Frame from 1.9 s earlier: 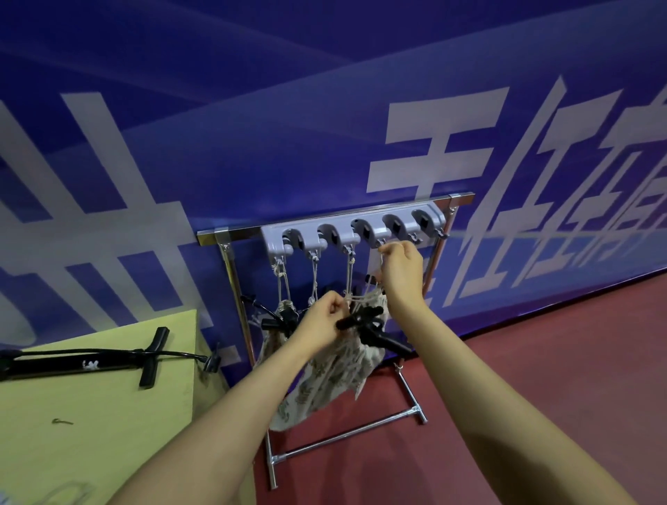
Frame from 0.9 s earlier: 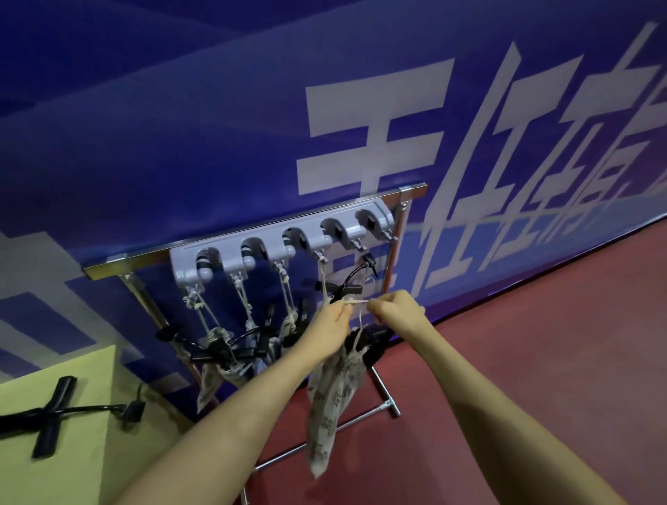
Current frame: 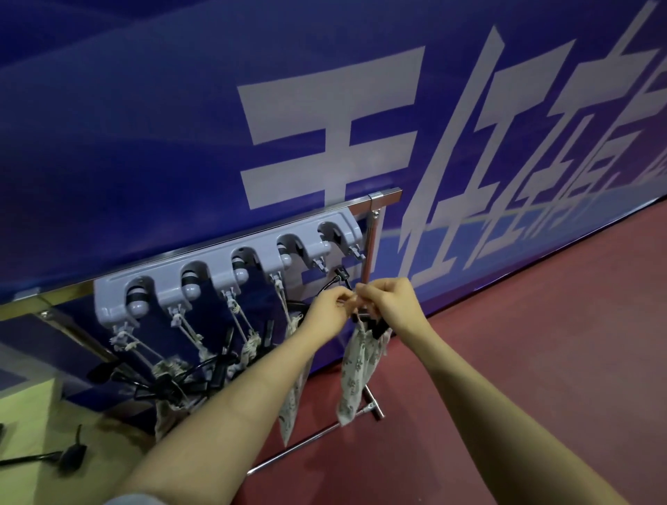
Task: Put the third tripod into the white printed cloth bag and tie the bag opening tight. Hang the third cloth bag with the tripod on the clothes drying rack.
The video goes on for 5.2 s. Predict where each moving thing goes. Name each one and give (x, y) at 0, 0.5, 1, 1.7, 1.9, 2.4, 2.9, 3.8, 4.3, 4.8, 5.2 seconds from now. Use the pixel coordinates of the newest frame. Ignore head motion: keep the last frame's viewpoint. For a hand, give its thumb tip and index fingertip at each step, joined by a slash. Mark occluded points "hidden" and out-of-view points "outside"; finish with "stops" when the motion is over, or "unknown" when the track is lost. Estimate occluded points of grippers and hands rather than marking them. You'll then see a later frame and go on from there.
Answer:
white printed cloth bag with black pump: (361, 367) (334, 366) (332, 369) (328, 359) (331, 360) (328, 356) (336, 354) (336, 354) (336, 354) (336, 354) hidden
left hand: (357, 298)/(358, 304) (344, 310)/(346, 314) (332, 276)/(336, 278) (324, 265)/(328, 268) (315, 261)/(317, 267) (309, 284)/(311, 276) (256, 312)/(264, 315) outside outside outside outside
right hand: (358, 283)/(359, 305) (353, 285)/(338, 269) (338, 270)/(337, 273) (331, 266)/(327, 273) (330, 261)/(328, 268) (330, 276)/(332, 278) (288, 320)/(286, 328) outside outside outside outside

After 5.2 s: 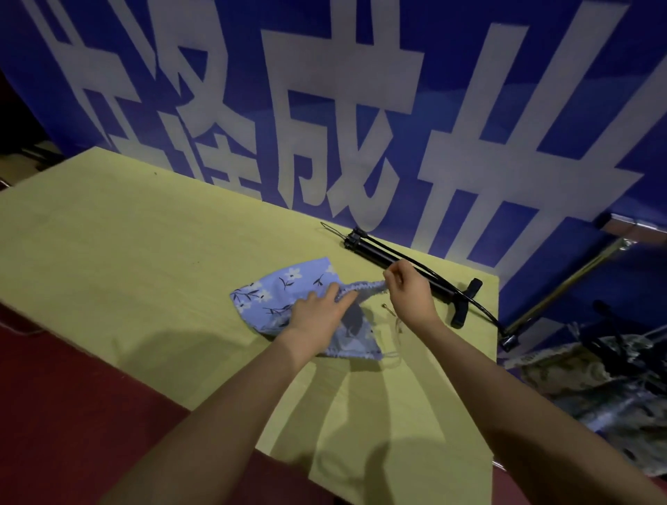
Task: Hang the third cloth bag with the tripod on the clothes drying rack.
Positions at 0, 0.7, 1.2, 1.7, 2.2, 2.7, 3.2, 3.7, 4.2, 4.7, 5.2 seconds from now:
blue floral drawstring bag: (297, 302) (308, 301) (306, 294) (299, 290) (304, 281) (316, 279) (329, 275) (328, 281) (334, 299) (338, 317) (335, 313)
black hand pump with hose: (406, 275) (406, 275) (406, 275) (406, 275) (406, 275) (405, 272) (397, 282) (415, 268) (437, 281) (425, 284) (412, 303)
small metal inflation needle: (388, 309) (387, 308) (365, 285) (368, 256) (331, 263) hidden hidden hidden hidden hidden hidden
left hand: (314, 322)/(351, 281) (334, 304)/(342, 267) (331, 305)/(341, 255) (308, 272)/(320, 221) (320, 263)/(326, 210) (350, 259)/(351, 228) (369, 257)/(363, 232) (365, 271)/(358, 242) (341, 261)/(317, 206) (354, 274)/(374, 255) (327, 264)/(344, 240)
right hand: (387, 269)/(386, 276) (388, 309)/(396, 305) (368, 285)/(367, 288) (369, 254)/(370, 257) (332, 261)/(330, 259) (408, 273)/(407, 261) (395, 279)/(402, 262) (412, 267)/(422, 254) (437, 289)/(444, 270) (417, 290)/(428, 269) (406, 322)/(404, 299)

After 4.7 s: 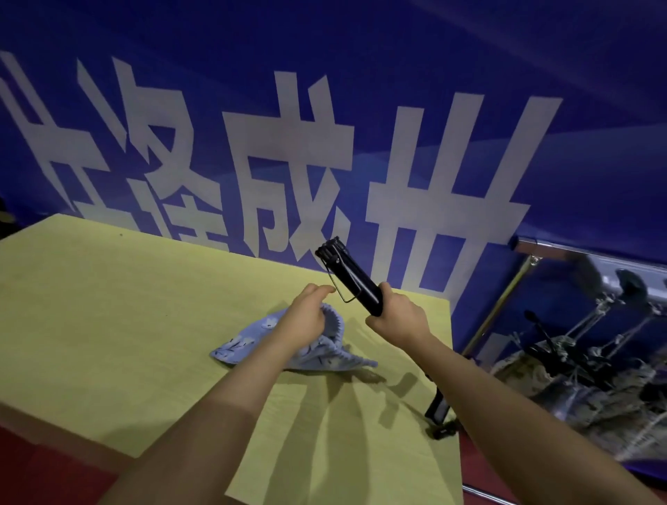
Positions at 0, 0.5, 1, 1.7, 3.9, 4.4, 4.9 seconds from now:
blue floral drawstring bag: (302, 346) (300, 342) (291, 352) (282, 364) (322, 351) (329, 319) (325, 339)
black hand pump with hose: (384, 312) (374, 330) (370, 338) (341, 303) (310, 279) (315, 271) (330, 270)
left hand: (315, 306)/(332, 288) (291, 300)/(304, 278) (286, 322)/(318, 286) (307, 325)/(297, 311) (330, 277)/(309, 274) (343, 299)/(325, 280) (353, 271)/(317, 255)
right hand: (371, 314)/(379, 296) (364, 344)/(362, 324) (360, 345)/(360, 331) (328, 327)/(321, 314) (377, 266)/(374, 269) (359, 197)/(351, 186) (332, 263)/(328, 239)

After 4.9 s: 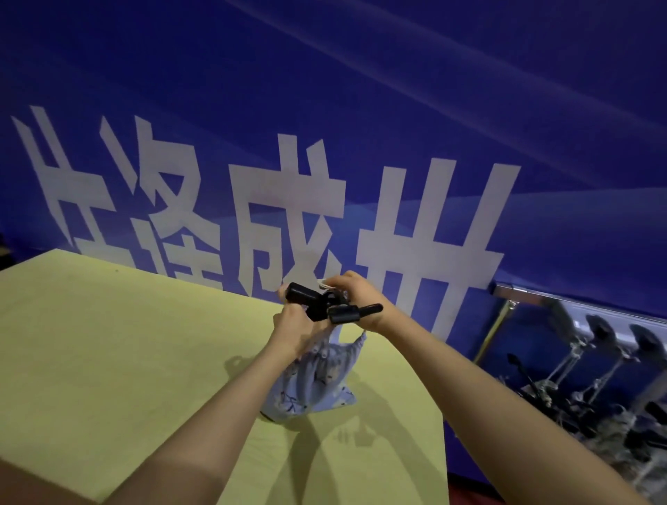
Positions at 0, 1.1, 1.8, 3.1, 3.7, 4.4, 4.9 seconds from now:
blue floral drawstring bag: (315, 377) (320, 354) (387, 336) (401, 389) (493, 405) outside outside
black hand pump with hose: (321, 309) (320, 308) (367, 326) (376, 310) (489, 349) outside outside
left hand: (342, 311)/(310, 295) (304, 276)/(313, 276) (397, 239)/(394, 248) (399, 165)/(412, 180) (560, 193)/(560, 218) outside outside
right hand: (323, 302)/(320, 280) (379, 198)/(368, 190) (388, 194)/(372, 185) (382, 292)/(376, 288) (530, 252)/(518, 272) outside outside

